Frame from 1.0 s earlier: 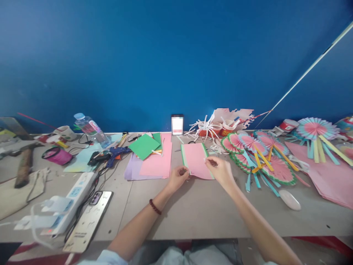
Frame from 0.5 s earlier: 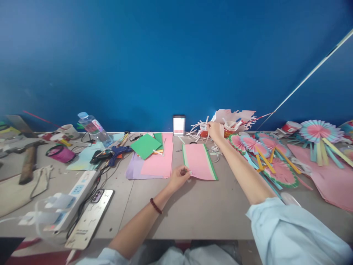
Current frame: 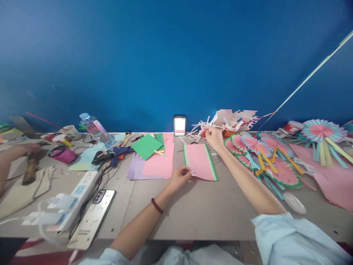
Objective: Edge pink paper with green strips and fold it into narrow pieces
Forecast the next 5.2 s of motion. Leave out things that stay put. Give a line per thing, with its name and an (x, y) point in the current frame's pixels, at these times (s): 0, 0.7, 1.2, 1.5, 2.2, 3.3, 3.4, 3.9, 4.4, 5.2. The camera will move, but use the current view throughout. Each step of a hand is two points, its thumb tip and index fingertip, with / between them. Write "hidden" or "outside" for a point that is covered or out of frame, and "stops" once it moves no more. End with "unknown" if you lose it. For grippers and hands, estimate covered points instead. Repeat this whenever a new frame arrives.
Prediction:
pink paper sheet with green edge strips: (200, 162) (198, 159) (198, 159) (198, 159) (199, 159) (197, 159) (196, 159) (196, 159) (194, 158) (191, 160)
left hand: (195, 172)/(192, 174) (195, 172)/(192, 174) (193, 171)/(191, 172) (193, 169)/(190, 171) (195, 172)/(192, 174) (194, 171)/(192, 174) (193, 171)/(192, 175) (194, 170)/(194, 172) (195, 172)/(195, 174) (198, 179)/(198, 166)
right hand: (209, 132)/(204, 131) (199, 169)/(194, 170) (198, 170)/(194, 171) (201, 173)/(192, 172) (194, 172)/(194, 173) (194, 172)/(193, 172) (194, 172)/(193, 173) (196, 170)/(194, 172) (197, 171)/(194, 172) (208, 164)/(203, 164)

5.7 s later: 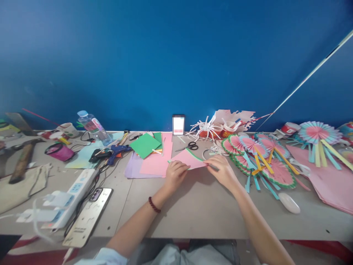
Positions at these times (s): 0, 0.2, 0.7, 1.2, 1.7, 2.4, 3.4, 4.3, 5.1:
pink paper sheet with green edge strips: (188, 160) (194, 163) (194, 166) (185, 163) (185, 166) (189, 167) (188, 163) (187, 150) (186, 157)
left hand: (186, 168)/(190, 167) (187, 165)/(188, 164) (193, 177)/(196, 171) (192, 185)/(195, 175) (193, 188)/(196, 175) (192, 194)/(196, 177) (186, 178)/(191, 175) (180, 163)/(186, 159) (187, 175)/(186, 170)
right hand: (208, 165)/(204, 165) (214, 167)/(210, 167) (208, 176)/(210, 174) (203, 184)/(198, 176) (205, 191)/(202, 177) (210, 183)/(203, 176) (202, 178)/(199, 173) (204, 160)/(197, 157) (201, 169)/(200, 169)

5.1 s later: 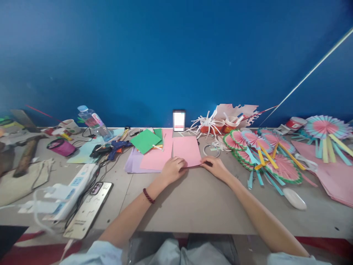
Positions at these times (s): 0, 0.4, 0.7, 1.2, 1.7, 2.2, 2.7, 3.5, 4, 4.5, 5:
left hand: (187, 170)/(187, 166) (197, 164)/(197, 166) (198, 164)/(196, 165) (198, 164)/(198, 164) (199, 164)/(200, 165) (197, 169)/(198, 169) (196, 168)/(196, 168) stops
right hand: (201, 164)/(200, 164) (202, 163)/(200, 166) (202, 162)/(202, 164) (201, 162)/(202, 164) (205, 164)/(198, 162) (208, 169)/(197, 167) (209, 172)/(196, 168) (209, 180)/(198, 172) stops

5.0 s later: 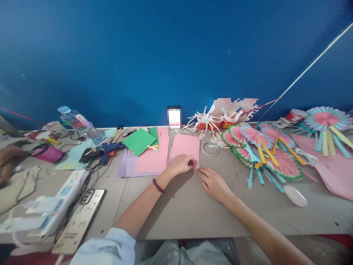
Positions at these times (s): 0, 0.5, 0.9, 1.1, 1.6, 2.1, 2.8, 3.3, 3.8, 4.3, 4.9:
left hand: (192, 168)/(193, 168) (190, 170)/(190, 169) (190, 169)/(188, 168) (188, 168)/(188, 168) (186, 167)/(187, 167) (184, 166)/(187, 167) (184, 166)/(186, 167) (184, 166)/(186, 165) (186, 169)/(183, 165) (184, 169)/(183, 170) (184, 170)/(182, 171)
right hand: (205, 180)/(195, 173) (203, 181)/(195, 175) (203, 180)/(195, 174) (203, 180)/(195, 174) (201, 180)/(193, 171) (202, 180)/(194, 172) (201, 180)/(195, 173) (198, 180)/(191, 171) stops

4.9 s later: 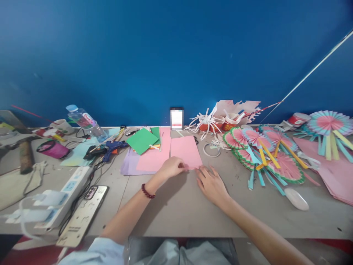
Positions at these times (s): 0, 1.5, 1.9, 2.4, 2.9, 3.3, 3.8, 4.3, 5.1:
left hand: (185, 170)/(183, 171) (182, 168)/(177, 171) (181, 168)/(177, 170) (181, 167)/(176, 171) (183, 167)/(176, 171) (178, 170)/(176, 172) (172, 169)/(175, 167) (185, 175)/(188, 172) (190, 182)/(191, 171)

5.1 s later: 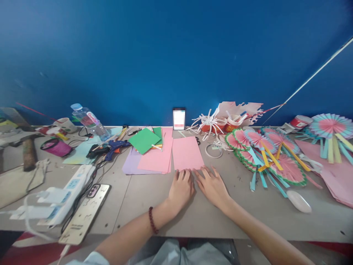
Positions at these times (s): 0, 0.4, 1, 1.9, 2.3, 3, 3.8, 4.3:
left hand: (192, 182)/(193, 172) (191, 183)/(192, 172) (187, 184)/(190, 172) (186, 183)/(186, 171) (180, 175)/(183, 175) (184, 168)/(186, 166) (183, 169)/(186, 167) (181, 164)/(181, 167)
right hand: (199, 179)/(193, 170) (199, 179)/(193, 170) (201, 179)/(199, 170) (202, 180)/(199, 170) (204, 177)/(199, 170) (209, 167)/(205, 167) (212, 166)/(209, 166) (211, 167)/(208, 168)

